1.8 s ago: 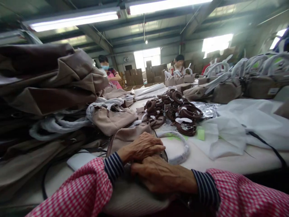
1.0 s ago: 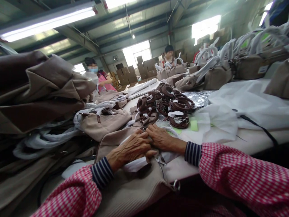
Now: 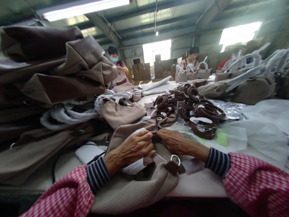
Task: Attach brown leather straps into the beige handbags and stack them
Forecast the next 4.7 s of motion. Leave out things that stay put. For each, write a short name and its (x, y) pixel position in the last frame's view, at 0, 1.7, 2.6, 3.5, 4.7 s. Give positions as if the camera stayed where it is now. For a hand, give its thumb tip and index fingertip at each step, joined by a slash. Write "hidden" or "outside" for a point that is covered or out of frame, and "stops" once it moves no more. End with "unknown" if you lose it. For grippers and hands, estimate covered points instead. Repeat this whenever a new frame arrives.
beige ribbed handbag with wrapped handles: (138, 169) (141, 166) (141, 163) stops
left hand: (154, 151)/(150, 150) (143, 136)/(146, 132) (147, 141)/(152, 141) (149, 140)/(150, 143) (150, 140)/(150, 140)

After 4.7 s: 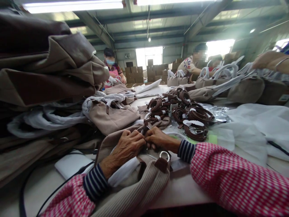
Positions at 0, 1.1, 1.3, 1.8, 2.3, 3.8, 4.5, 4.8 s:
beige ribbed handbag with wrapped handles: (133, 172) (135, 175) (136, 174) (138, 176) (137, 175) (142, 169) (142, 171) (145, 170)
small green tag: (212, 139) (212, 139) (212, 139) (212, 139) (212, 139) (212, 139) (212, 140) (195, 130)
left hand: (145, 145)/(145, 145) (141, 143)/(139, 145) (142, 144)/(142, 144) (140, 140)/(139, 143) (141, 136)/(138, 143) (147, 141)/(150, 143) (146, 139)/(147, 142) (145, 139)/(146, 143)
right hand: (147, 141)/(146, 144) (150, 152)/(147, 150) (149, 150)/(148, 150) (151, 149)/(151, 151) (147, 145)/(147, 146) (151, 141)/(149, 140) (216, 143)/(210, 138) (194, 131)/(192, 124)

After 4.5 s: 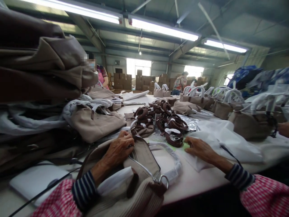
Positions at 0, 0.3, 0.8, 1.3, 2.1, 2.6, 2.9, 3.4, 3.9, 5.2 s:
beige ribbed handbag with wrapped handles: (124, 180) (128, 178) (129, 173) (130, 176) (127, 182) (128, 183) (130, 181) (127, 183) (129, 180) (125, 178)
small green tag: (186, 146) (173, 137) hidden hidden hidden hidden hidden hidden hidden hidden
right hand: (189, 149)/(185, 144) (173, 138)/(171, 132) (145, 123)/(144, 124) (142, 127)/(141, 129) (154, 138)/(149, 139) (152, 139)/(150, 141) (154, 139)/(155, 142) (170, 155)/(165, 156) (147, 142)/(150, 145) (176, 146)/(175, 148)

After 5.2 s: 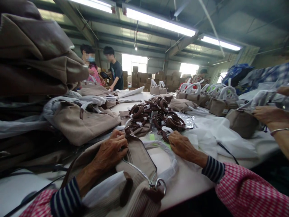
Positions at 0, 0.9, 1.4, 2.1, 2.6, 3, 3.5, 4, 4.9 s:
beige ribbed handbag with wrapped handles: (120, 182) (123, 192) (123, 189) (126, 188) (126, 187) (125, 187) (123, 188) (123, 191) (122, 194)
coiled brown leather strap: (167, 134) (135, 167) (130, 165) stops
left hand: (124, 148)/(125, 150) (124, 148)/(124, 151) (125, 147)/(125, 151) (125, 148)/(124, 151) (125, 148)/(124, 151) (125, 147)/(125, 151) (125, 143)/(124, 150) stops
right hand: (174, 144)/(172, 147) (147, 177)/(154, 182) (147, 135)/(150, 137) (144, 128)/(142, 131) (140, 130)/(139, 132) (137, 130)/(136, 134) (136, 135)/(136, 137) (133, 146)/(133, 150) (131, 145)/(133, 146)

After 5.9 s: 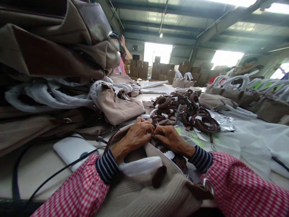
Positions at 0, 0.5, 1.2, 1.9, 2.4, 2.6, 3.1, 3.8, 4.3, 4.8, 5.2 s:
left hand: (151, 133)/(155, 136) (149, 134)/(150, 136) (152, 131)/(153, 134) (156, 133)/(155, 132) (154, 129)/(154, 129) (154, 130)/(154, 130) (156, 129)/(153, 131) (153, 130)/(153, 132) (155, 130)/(152, 132) (154, 130)/(152, 133) (153, 130)/(152, 133)
right hand: (155, 137)/(157, 139) (156, 136)/(156, 139) (161, 135)/(157, 136) (172, 126)/(174, 131) (156, 119)/(159, 124) (156, 122)/(158, 127) (158, 124)/(157, 128) (154, 127)/(153, 130) (154, 124)/(157, 128) (153, 126)/(155, 130) (153, 126)/(155, 131)

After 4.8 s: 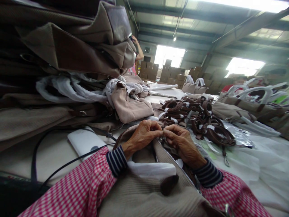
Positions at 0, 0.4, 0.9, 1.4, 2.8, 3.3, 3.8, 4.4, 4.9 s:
beige ribbed handbag with wrapped handles: (156, 178) (156, 178) (156, 179) (157, 182) (163, 176) (155, 182) (160, 185) (134, 170) (139, 172)
coiled brown leather strap: (184, 167) (184, 167) (184, 167) (184, 167) (179, 150) (173, 159) (182, 153) (180, 157) (180, 157)
left hand: (164, 133)/(162, 136) (162, 134)/(162, 136) (159, 136)/(161, 138) (166, 137)/(168, 137) (176, 147)/(175, 160) (166, 152)/(166, 167) (171, 165)/(167, 173) (145, 149)/(149, 155) (153, 161)/(151, 163)
right hand: (164, 130)/(165, 134) (164, 130)/(165, 134) (163, 134)/(165, 138) (181, 144)/(177, 144) (179, 179)/(174, 183) (180, 185)/(170, 181) (190, 163)/(188, 164) (192, 166)/(188, 165) (191, 166)/(188, 165)

